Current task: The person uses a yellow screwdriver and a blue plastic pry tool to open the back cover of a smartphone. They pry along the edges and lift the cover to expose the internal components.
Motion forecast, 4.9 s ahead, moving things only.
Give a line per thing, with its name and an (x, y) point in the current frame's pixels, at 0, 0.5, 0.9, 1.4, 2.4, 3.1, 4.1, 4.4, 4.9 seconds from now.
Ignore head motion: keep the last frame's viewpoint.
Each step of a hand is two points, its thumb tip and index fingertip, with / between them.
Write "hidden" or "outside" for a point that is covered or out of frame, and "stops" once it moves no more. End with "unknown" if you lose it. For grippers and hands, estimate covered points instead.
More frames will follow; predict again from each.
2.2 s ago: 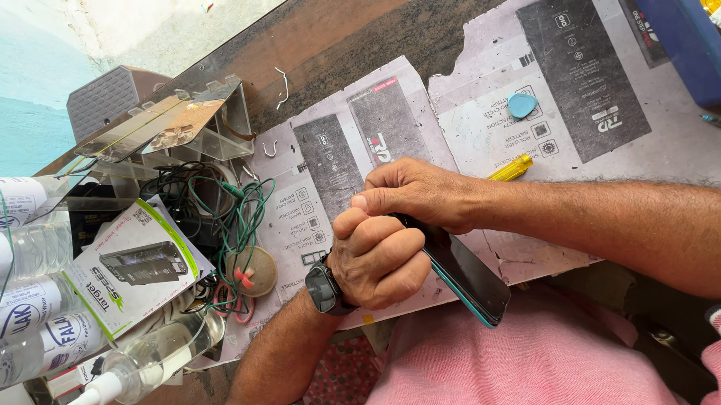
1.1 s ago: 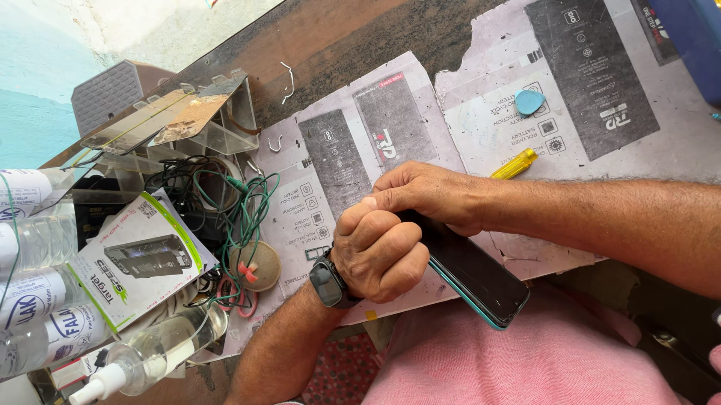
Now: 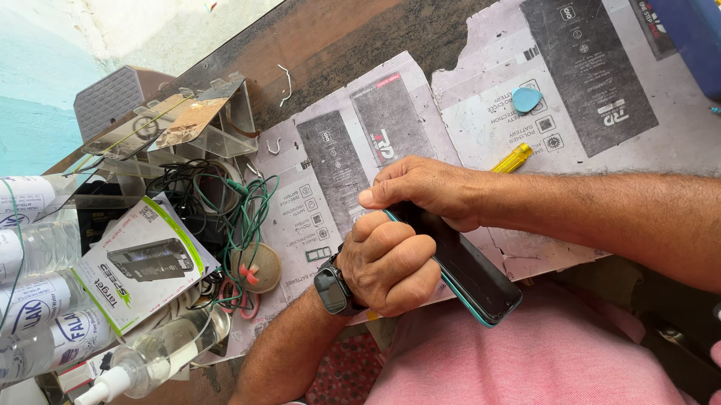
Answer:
smartphone with teal back cover: (453, 259) (458, 263) (452, 276) (460, 255) (461, 252) (462, 250) (434, 213) stops
left hand: (427, 275)/(431, 263) (433, 274)/(436, 270) (429, 294)/(430, 285) (419, 228)/(413, 238) (408, 234)/(413, 238) (414, 233)/(410, 239) (381, 212)/(381, 215) (380, 214)/(380, 216) (378, 203)/(377, 205)
right hand: (365, 194)/(378, 212) (360, 204)/(377, 220) (369, 212)/(383, 226) (381, 181)/(385, 197) (378, 190)/(378, 212) (377, 197)/(380, 222) (405, 238)/(364, 148) (419, 236)/(358, 162) (416, 226)/(364, 170)

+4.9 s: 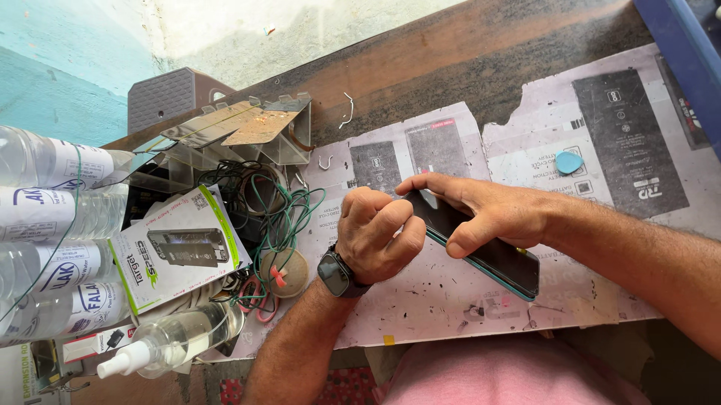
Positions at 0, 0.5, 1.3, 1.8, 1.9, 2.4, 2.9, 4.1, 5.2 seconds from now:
smartphone with teal back cover: (471, 242) (462, 231) (416, 228) (397, 215) (396, 210) (402, 214) (401, 219) (397, 195) (421, 213)
left hand: (415, 224)/(419, 224) (412, 204)/(415, 206) (451, 259)/(403, 218) (424, 251)/(391, 173) (419, 248)/(386, 164) (426, 263)/(394, 174) (425, 269)/(390, 177) (370, 191)/(358, 139) (411, 225)/(362, 212)
right hand: (455, 250)/(402, 192) (447, 234)/(403, 175) (406, 185)/(390, 186) (424, 264)/(385, 205) (423, 260)/(386, 202) (425, 256)/(393, 199) (427, 254)/(396, 201) (424, 255)/(385, 151) (435, 256)/(392, 183)

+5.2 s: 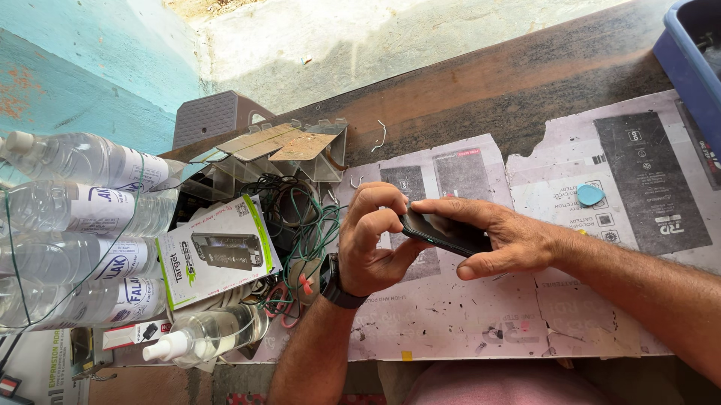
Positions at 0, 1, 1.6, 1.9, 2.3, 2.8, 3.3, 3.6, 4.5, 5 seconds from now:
smartphone with teal back cover: (447, 233) (463, 249) (468, 253) (468, 251) (470, 251) (470, 251) (469, 250) (472, 254) (469, 248) (456, 227)
left hand: (439, 242)/(396, 226) (449, 247)/(407, 225) (445, 239)/(403, 231) (449, 240)/(402, 230) (448, 239)/(401, 229) (451, 242)/(401, 228) (449, 241)/(398, 229) (448, 245)/(404, 224) (445, 237)/(414, 220) (435, 241)/(411, 172)
right hand: (459, 274)/(420, 207) (457, 255)/(420, 213) (460, 255)/(420, 217) (460, 253)/(421, 218) (460, 248)/(420, 217) (458, 248)/(417, 215) (454, 249)/(417, 219) (456, 247)/(422, 219) (450, 238)/(416, 209) (458, 236)/(427, 181)

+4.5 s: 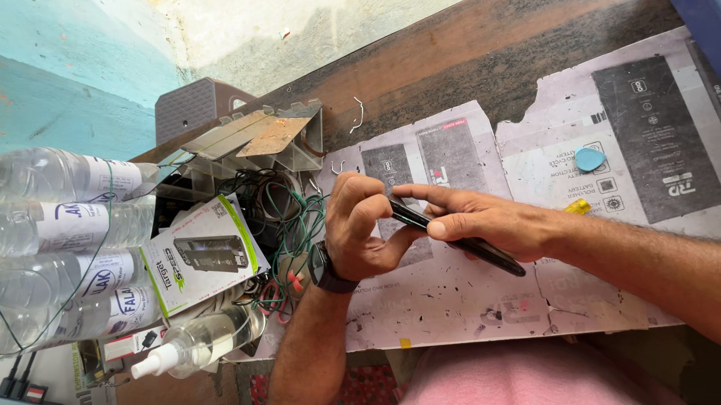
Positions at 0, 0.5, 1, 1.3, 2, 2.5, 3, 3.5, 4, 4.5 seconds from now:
smartphone with teal back cover: (454, 235) (437, 215) (417, 205) (432, 221) (431, 202) (420, 219) stops
left hand: (427, 225)/(389, 212) (412, 235)/(386, 156) (423, 229)/(377, 156) (458, 262)/(438, 244) (421, 261)/(361, 156) (422, 232)/(389, 146) (411, 226)/(382, 149) (415, 230)/(388, 151) (413, 230)/(391, 150) (415, 223)/(391, 150)
right hand: (430, 228)/(398, 194) (438, 228)/(405, 163) (439, 243)/(407, 165) (447, 170)/(436, 146) (438, 227)/(423, 138) (432, 249)/(406, 153) (427, 251)/(400, 162) (429, 256)/(400, 163) (434, 252)/(401, 165) (442, 249)/(405, 164)

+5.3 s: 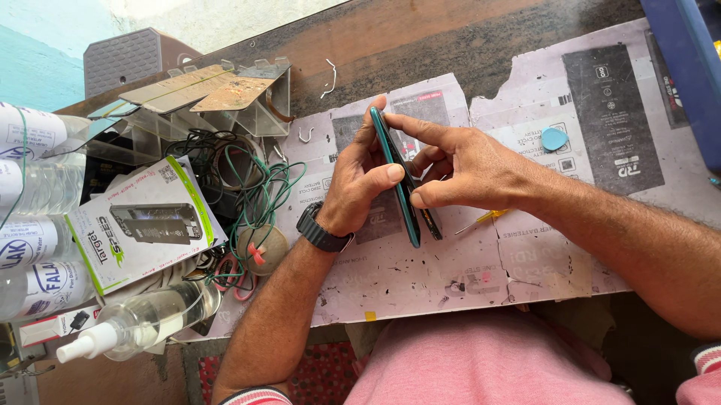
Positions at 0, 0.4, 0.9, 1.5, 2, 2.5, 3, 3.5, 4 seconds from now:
smartphone with teal back cover: (402, 178) (414, 159) (412, 179) (392, 169) (402, 172) (403, 175) (403, 176) (402, 177) (417, 188)
left hand: (397, 173)/(380, 99) (397, 175)/(351, 79) (425, 202)/(429, 151) (397, 184)/(390, 124) (409, 192)/(395, 118) (410, 205)/(401, 126) (415, 227)/(393, 134) (408, 229)/(391, 133) (359, 191)/(384, 121)
right hand: (424, 198)/(390, 112) (426, 162)/(402, 106) (420, 141)/(394, 126) (409, 222)/(391, 109) (419, 214)/(390, 102) (422, 214)/(394, 103) (425, 222)/(393, 116) (426, 222)/(399, 113) (422, 202)/(406, 137)

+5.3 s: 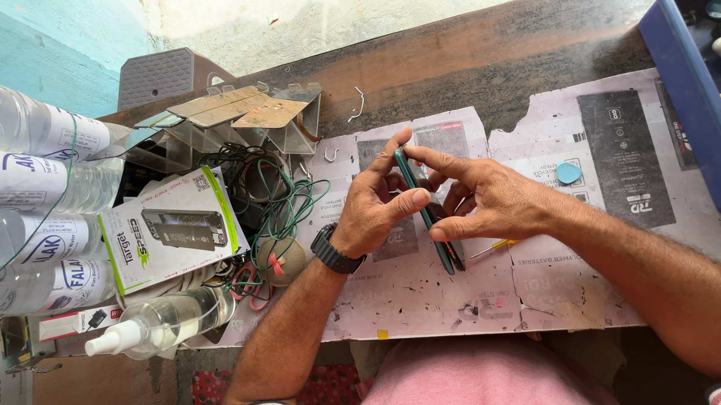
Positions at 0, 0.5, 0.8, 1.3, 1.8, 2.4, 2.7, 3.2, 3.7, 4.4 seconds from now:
smartphone with teal back cover: (429, 209) (428, 209) (429, 203) (435, 201) (447, 211) (450, 221) (453, 223) (452, 219) (439, 201) (439, 200)
left hand: (421, 196)/(405, 133) (404, 205)/(403, 135) (398, 206)/(403, 137) (410, 202)/(397, 133) (432, 207)/(414, 196) (420, 203)/(400, 190) (424, 202)/(397, 191) (431, 206)/(391, 186) (425, 195)/(411, 131) (421, 185)/(409, 126)
right hand: (431, 236)/(410, 146) (433, 234)/(410, 149) (427, 237)/(410, 154) (435, 227)/(417, 154) (451, 225)/(418, 168) (446, 224)/(416, 182) (444, 224)/(414, 186) (449, 221)/(416, 179) (448, 216)/(414, 153) (442, 211)/(416, 150)

